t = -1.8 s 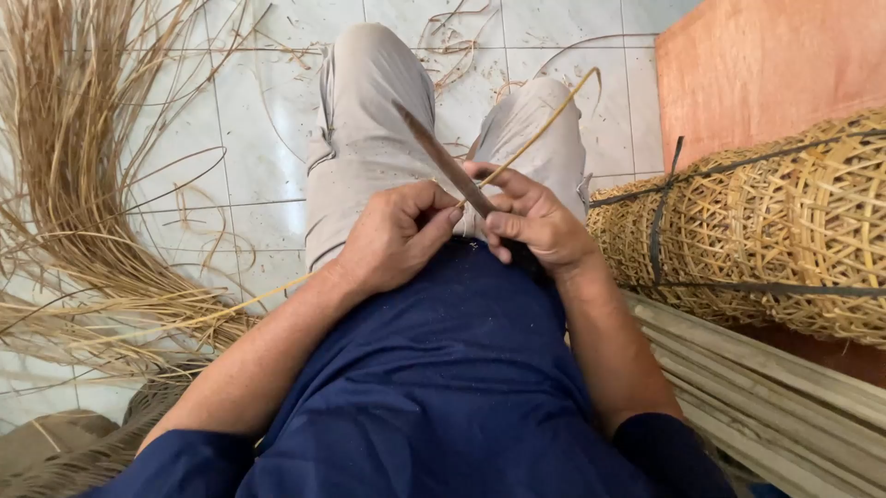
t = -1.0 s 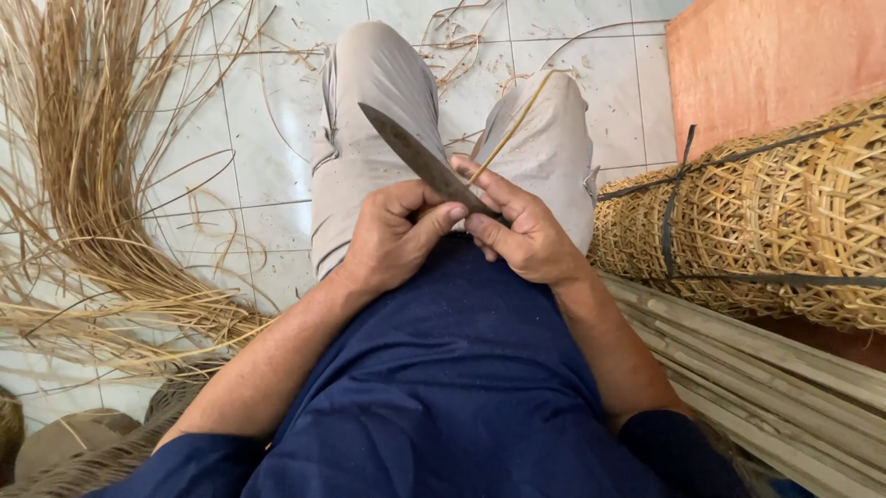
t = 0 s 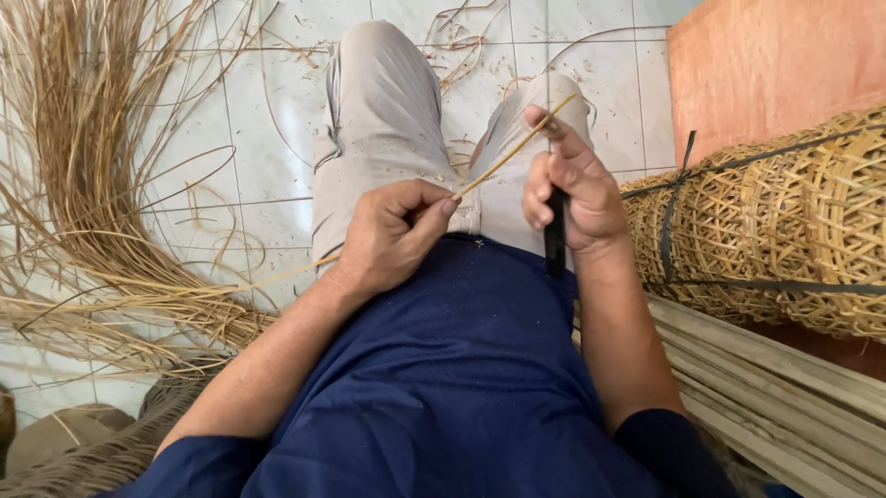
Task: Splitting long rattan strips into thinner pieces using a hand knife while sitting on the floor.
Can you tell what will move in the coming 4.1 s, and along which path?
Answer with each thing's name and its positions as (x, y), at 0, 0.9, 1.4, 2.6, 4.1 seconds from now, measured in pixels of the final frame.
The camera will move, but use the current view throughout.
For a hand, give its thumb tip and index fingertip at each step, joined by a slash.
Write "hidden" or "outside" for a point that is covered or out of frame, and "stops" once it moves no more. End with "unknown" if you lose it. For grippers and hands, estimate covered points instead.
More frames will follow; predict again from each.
knife with black handle: (551, 155) (587, 137) (532, 142) (586, 156) (535, 183)
left hand: (447, 200)/(455, 202) (435, 194)/(427, 199) (441, 204)/(431, 206) (451, 211)/(445, 209) (455, 202)/(450, 207)
right hand: (547, 164)/(532, 111) (578, 169)/(573, 139) (515, 182)/(524, 162) (534, 170)/(539, 161) (530, 206)/(509, 145)

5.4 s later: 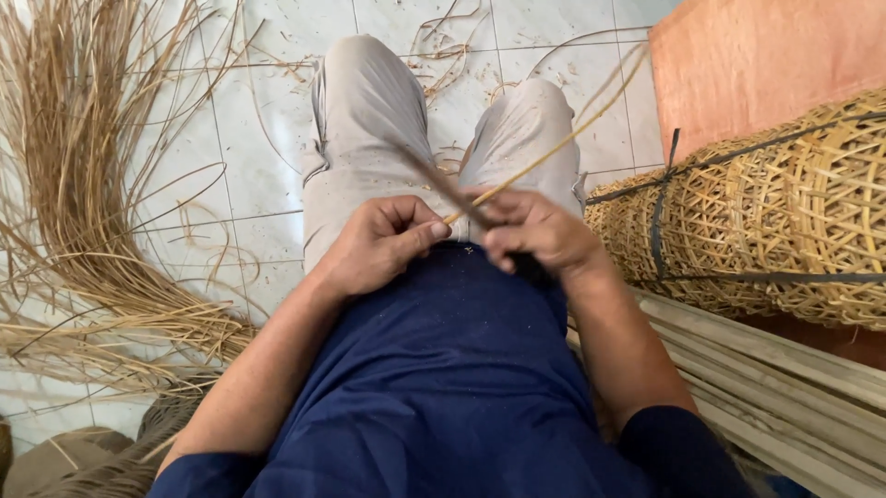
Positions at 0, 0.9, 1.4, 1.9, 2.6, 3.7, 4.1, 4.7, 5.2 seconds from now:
knife with black handle: (465, 206) (542, 161) (476, 194) (523, 179) (516, 190) (444, 195) (437, 192) (434, 197) (440, 189)
long thin rattan strip: (460, 213) (457, 204) (463, 203) (456, 199) (455, 208) (463, 190) (455, 187) (455, 193) (462, 188)
left hand: (441, 230)/(442, 233) (445, 220)/(442, 217) (447, 222)/(446, 216) (437, 218)/(434, 217) (437, 228)/(441, 227) (463, 206)/(452, 221) (459, 204)/(454, 209) (450, 208)/(446, 216) (444, 211)/(441, 210)
right hand: (490, 240)/(467, 192) (537, 181)/(519, 134) (496, 225)/(472, 175) (519, 192)/(498, 145) (509, 210)/(494, 166) (462, 230)/(445, 172) (453, 225)/(438, 165) (452, 230)/(434, 161) (456, 223)/(441, 167)

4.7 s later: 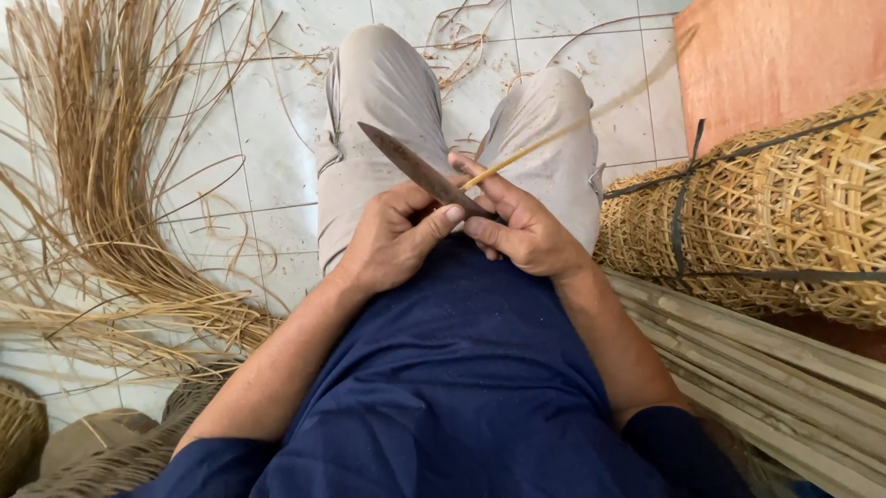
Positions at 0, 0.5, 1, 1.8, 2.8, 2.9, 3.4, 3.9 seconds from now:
knife with black handle: (446, 190) (452, 182) (528, 167) (538, 166) (584, 127) (516, 189) (474, 200) (478, 193)
left hand: (461, 200)/(458, 208) (456, 203)/(453, 202) (452, 204)/(456, 201) (452, 196)/(458, 194) (441, 215)/(445, 220) (454, 209)/(452, 210) stops
right hand: (463, 223)/(446, 153) (467, 216)/(452, 159) (524, 188)/(503, 140) (531, 185)/(513, 136) (579, 140)/(569, 82) (510, 198)/(491, 162) (485, 225)/(461, 182) (491, 218)/(469, 171)

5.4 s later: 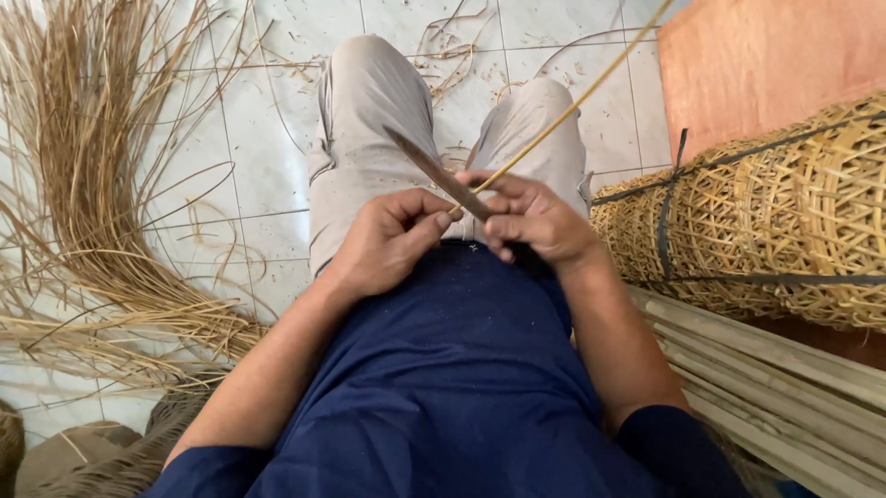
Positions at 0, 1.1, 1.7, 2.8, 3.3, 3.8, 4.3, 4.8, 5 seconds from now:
knife with black handle: (468, 199) (439, 199) (431, 205) (449, 207) (516, 165) (581, 135) (585, 137) (600, 141) (487, 205)
left hand: (447, 219)/(457, 219) (470, 212)/(464, 224) (469, 224)/(470, 224) (449, 212)/(458, 223) (448, 220)/(460, 220) (428, 222)/(436, 227) (443, 226)/(452, 233) (449, 222)/(455, 230) (461, 218)/(469, 225)
right hand: (484, 228)/(463, 175) (460, 233)/(447, 169) (452, 236)/(436, 164) (466, 239)/(443, 178) (516, 191)/(497, 132) (581, 147)/(569, 94) (571, 149)/(562, 93) (601, 153)/(587, 99) (503, 231)/(475, 183)

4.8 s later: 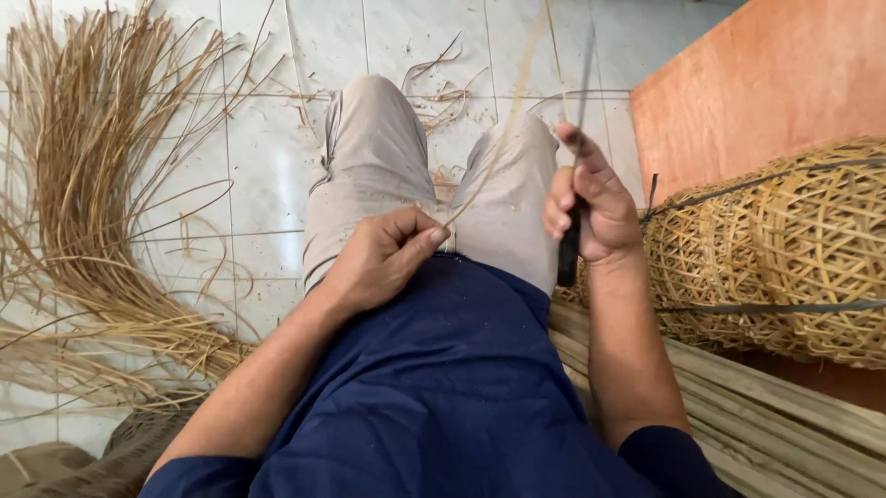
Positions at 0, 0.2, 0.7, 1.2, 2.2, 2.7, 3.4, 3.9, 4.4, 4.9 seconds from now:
knife with black handle: (576, 163) (474, 217) (457, 226) (501, 222) (529, 178) (483, 232) (498, 212) (452, 210) (460, 234) (482, 236)
long thin rattan strip: (460, 212) (479, 204) (479, 210) (469, 210) (476, 219) (494, 209) (433, 179) (424, 154) (416, 165) (399, 190)
left hand: (439, 231)/(445, 240) (451, 226)/(458, 234) (457, 229)/(449, 235) (447, 237)/(436, 244) (445, 248)/(444, 261) (487, 219)/(516, 176) (474, 230)/(484, 237) (481, 237)/(476, 216) (457, 243)/(443, 254) (387, 300)/(360, 315)
right hand: (576, 173)/(564, 127) (489, 241)/(464, 198) (469, 248)/(448, 207) (497, 223)/(471, 184) (529, 181)/(510, 143) (513, 266)/(487, 262) (505, 243)/(491, 194) (477, 235)/(461, 189) (462, 242)/(457, 184) (472, 259)/(469, 205)

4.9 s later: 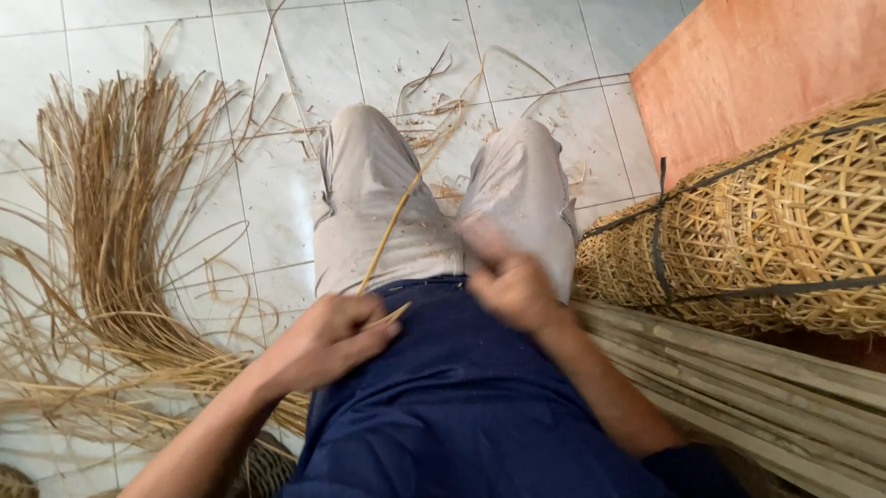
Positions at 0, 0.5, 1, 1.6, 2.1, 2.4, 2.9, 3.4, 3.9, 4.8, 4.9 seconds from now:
knife with black handle: (485, 252) (466, 237) (391, 263) (576, 144) (546, 165) (490, 160) (599, 175) (503, 163) (490, 165) (508, 164) (509, 161)
long thin rattan strip: (395, 219) (365, 192) (428, 201) (445, 200) (453, 213) (443, 204) (482, 193) (442, 217) (435, 207) (455, 193) (461, 186)
left hand: (395, 328)/(370, 345) (433, 353)/(439, 352) (325, 326)/(362, 321) (134, 289)/(143, 276) unknown
right hand: (478, 275)/(468, 223) (448, 245)/(416, 212) (414, 297)/(378, 282) (551, 144)/(538, 117) (519, 157)/(509, 157) (447, 194)/(437, 182) (576, 159)/(575, 145) (466, 174)/(461, 164) (450, 179)/(442, 167) (473, 156)/(470, 149) (471, 159)/(467, 150)

